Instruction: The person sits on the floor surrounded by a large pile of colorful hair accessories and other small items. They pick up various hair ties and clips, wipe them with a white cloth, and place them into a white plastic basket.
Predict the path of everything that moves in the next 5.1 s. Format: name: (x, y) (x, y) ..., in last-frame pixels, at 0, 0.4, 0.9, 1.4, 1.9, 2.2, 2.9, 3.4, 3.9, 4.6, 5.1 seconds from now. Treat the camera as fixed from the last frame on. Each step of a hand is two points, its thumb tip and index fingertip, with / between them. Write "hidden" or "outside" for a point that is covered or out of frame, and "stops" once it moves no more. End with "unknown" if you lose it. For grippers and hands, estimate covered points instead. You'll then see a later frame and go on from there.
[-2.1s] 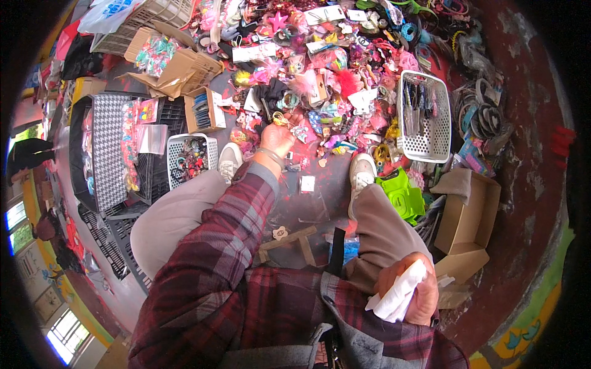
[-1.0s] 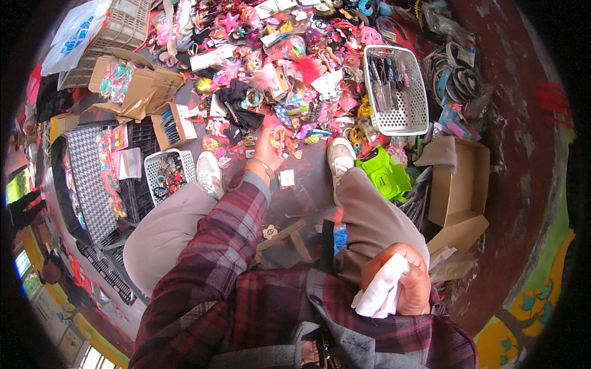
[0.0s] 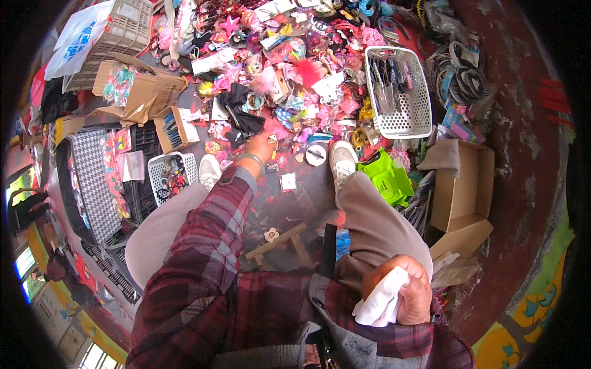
white wiping cloth: (381, 299) (382, 296) (378, 295) (368, 292) (336, 297) (319, 279) (321, 262) (319, 253) hidden hidden hidden
bunch of tan hair ties with yellow charm: (272, 142) (278, 141) (286, 139) (296, 136) (267, 174) (269, 240) hidden hidden hidden hidden hidden
metal hair comb with flower decoration: hidden hidden hidden hidden hidden (276, 202) hidden hidden hidden (255, 206) (256, 205)
pink ribbon flower on white card: hidden hidden hidden hidden hidden (273, 186) (198, 180) (227, 183) (247, 190) (234, 211) (239, 212)
left hand: (276, 144)/(274, 137) (308, 126)/(310, 117) (305, 127)/(298, 123) (298, 130)/(298, 134) (269, 155)/(277, 166) (271, 234)/(287, 228) (207, 223)/(212, 213) (204, 214)/(202, 187) (229, 208)/(232, 198) (244, 214)/(247, 168) (230, 216)/(227, 197)
right hand: (402, 277)/(381, 279) (404, 280)/(378, 277) (402, 279)/(375, 276) (390, 281)/(388, 302) (325, 249)/(326, 212) (299, 224)/(294, 210) (263, 199)/(274, 204) (273, 181)/(283, 205) (259, 223)/(289, 219) (290, 256)/(253, 244) (298, 221)/(302, 215)

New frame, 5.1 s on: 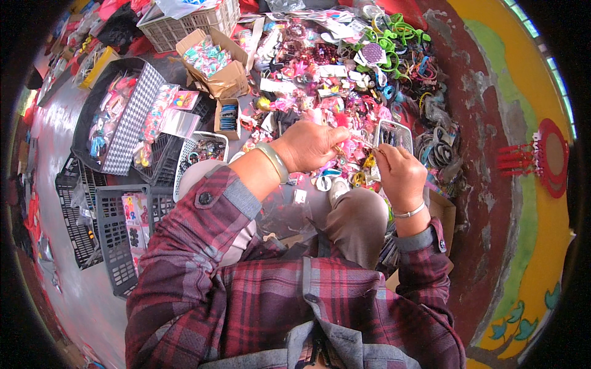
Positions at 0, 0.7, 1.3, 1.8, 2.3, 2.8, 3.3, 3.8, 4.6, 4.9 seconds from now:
white wiping cloth: hidden (373, 193) (372, 186) (365, 190) (366, 194) (361, 195) (362, 196) (373, 204) hidden hidden
metal hair comb with flower decoration: (363, 142) (370, 139) (375, 137) (363, 141) (374, 131) (359, 141) (364, 144) (360, 149) (354, 181) (351, 186)
pink ribbon flower on white card: (349, 146) (352, 149) (355, 148) (352, 155) (354, 140) (347, 151) (341, 162) (340, 159) (347, 147) (344, 156)
left hand: (337, 150)/(349, 135) (341, 160)/(355, 147) (348, 141)/(356, 115) (341, 135)/(350, 121) (339, 130)/(347, 123) (348, 148)/(348, 148) (344, 152)/(340, 156) (339, 151)/(342, 152) (322, 171)/(346, 161) (320, 174)/(339, 166)
right hand: (379, 153)/(383, 148) (380, 153)/(383, 146) (386, 157)/(394, 144) (375, 160)/(381, 148) (383, 154)/(383, 146) (372, 156)/(371, 150) (380, 152)/(375, 149) (366, 163)/(363, 162) (367, 186)/(368, 177) (366, 190)/(366, 179)

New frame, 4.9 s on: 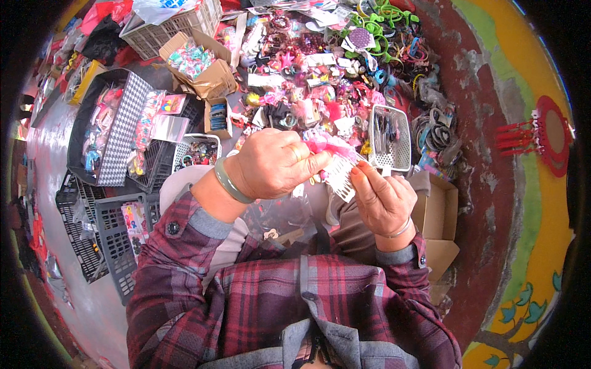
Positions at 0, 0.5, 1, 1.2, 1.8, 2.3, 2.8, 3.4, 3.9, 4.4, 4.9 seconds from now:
white wiping cloth: hidden hidden (362, 214) (368, 213) (348, 201) (350, 203) (355, 200) (368, 191) (402, 178) (397, 176) hidden
bunch of tan hair ties with yellow charm: hidden hidden (314, 162) (315, 157) (334, 168) hidden hidden (301, 134) (295, 145) (284, 156) (291, 146)
metal hair comb with flower decoration: (341, 178) (341, 171) (347, 164) (346, 162) (342, 158) (343, 164) (354, 144) (366, 139) (397, 133) (398, 154) hidden
pink ribbon flower on white card: (331, 147) (342, 145) (326, 172) (329, 173) (331, 160) (332, 149) (336, 137) (333, 139) (320, 142) (307, 150) (315, 144)
left hand: (307, 168)/(326, 158) (316, 154)/(332, 142) (306, 156)/(323, 151) (320, 163)/(328, 157) (337, 173)/(331, 157) (336, 160)/(332, 152) (334, 146)/(336, 148) (308, 111)/(313, 116) (305, 126)/(305, 132) (290, 146)/(290, 150) (296, 143)/(296, 145)
right hand: (358, 181)/(356, 170) (359, 180)/(356, 167) (353, 169)/(351, 168) (357, 160)/(352, 162) (345, 151)/(343, 157) (346, 153)/(342, 153) (352, 150)/(348, 146) (372, 141)/(366, 132) (406, 144)/(404, 140) (399, 154)/(400, 156) (394, 146)/(395, 149)

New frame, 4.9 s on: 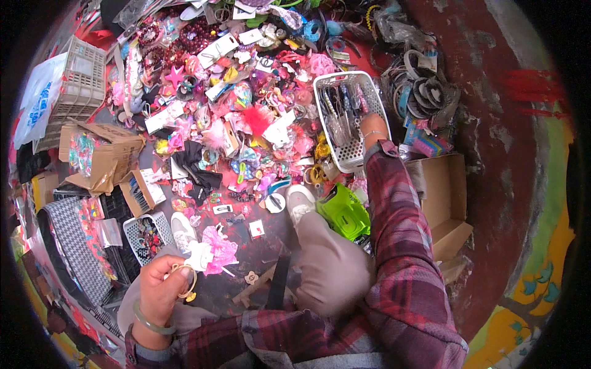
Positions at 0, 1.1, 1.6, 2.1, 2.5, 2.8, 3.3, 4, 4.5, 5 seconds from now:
white wiping cloth: hidden (337, 161) (304, 178) (319, 197) (305, 212) (293, 225) (286, 218) (296, 205) (295, 206) (283, 236)
bunch of tan hair ties with yellow charm: (184, 281) (197, 257) (187, 240) (195, 231) (203, 233) (220, 234) (243, 242) (235, 245) (232, 242) (239, 240)
pink ribbon flower on white card: (213, 252) (213, 233) (199, 218) stops
tan hair tie: hidden hidden hidden hidden hidden hidden hidden hidden (271, 186) (249, 233)
left hand: (187, 272)/(189, 271) (195, 246)/(200, 251) (183, 229)/(185, 232) (190, 222)/(192, 224) (196, 220)/(199, 224) (213, 225)/(219, 226) (240, 234)/(245, 237) (234, 233)/(238, 238) (227, 227)/(232, 229) (228, 226)/(243, 225)
right hand: (363, 117)/(365, 119) (322, 134)/(324, 135) (286, 159)/(288, 160) (298, 174)/(302, 174) (282, 173)/(284, 169) (269, 221)/(270, 221) (260, 205)/(257, 206) (265, 187)/(265, 183) (278, 179)/(276, 182) (251, 222)/(250, 226)

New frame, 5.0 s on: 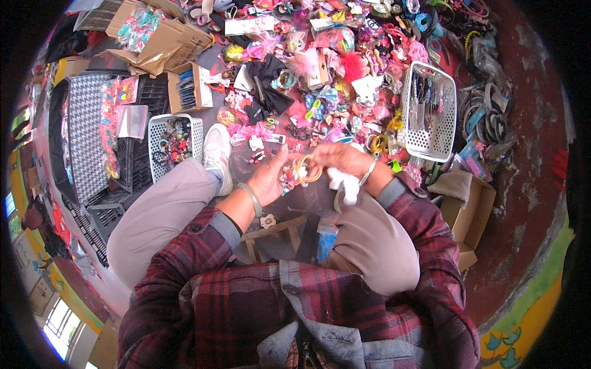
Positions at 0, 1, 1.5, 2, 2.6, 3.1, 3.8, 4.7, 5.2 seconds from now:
white wiping cloth: (344, 185) (370, 171) (349, 166) (354, 166) (362, 165) (355, 176) (295, 272) (343, 121) (445, 183)
bunch of tan hair ties with yellow charm: (294, 173) (288, 180) (288, 179) (286, 180) (288, 173) (298, 216) (183, 201) (210, 164) (184, 159)
purple feather hair clip: hidden (358, 136) (298, 144) stops
gray hair tie with blue bead: hidden hidden hidden hidden (344, 124) (294, 206) (151, 141) (194, 97) (156, 91)
left hand: (290, 152)/(304, 158) (290, 171)/(293, 170) (289, 171)/(292, 171) (287, 170)/(291, 171) (288, 156)/(295, 156) (242, 160)/(308, 180) (158, 159)/(189, 118) (209, 105)/(212, 87) (170, 106)/(172, 92)
right hand: (317, 158)/(313, 162) (366, 146)/(367, 139) (346, 147)/(344, 139) (340, 138)/(343, 136) (354, 133)/(348, 128) (337, 224)/(337, 221) (406, 321)/(469, 26) (463, 71)/(444, 56) (559, 151)/(528, 93)

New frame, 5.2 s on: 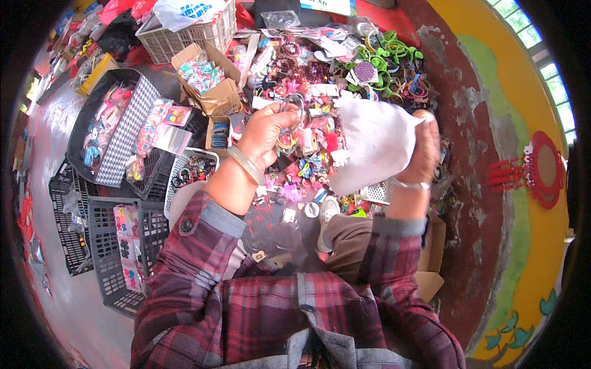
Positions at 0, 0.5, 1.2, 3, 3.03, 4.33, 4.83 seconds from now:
white wiping cloth: (374, 141) (347, 130) (309, 166) (328, 125) (329, 125) (294, 119) (305, 109)
bunch of tan hair ties with yellow charm: (288, 137) (281, 129) hidden (313, 122) (312, 123) (283, 112) (286, 108)
gray hair tie with blue bead: (293, 108) (283, 108) hidden hidden hidden hidden (307, 86)
left hand: (298, 114)/(298, 111) (286, 108)/(288, 105) (326, 140)/(331, 133) (282, 106)/(298, 105) (290, 109)/(308, 109) (274, 91)/(284, 79) (278, 95)/(283, 82)
right hand: (402, 119)/(389, 112) (360, 109)/(353, 108) (340, 111)/(328, 114) (341, 97)/(322, 92) (344, 96)/(324, 89) (310, 107)/(315, 96) (339, 103)/(327, 89)

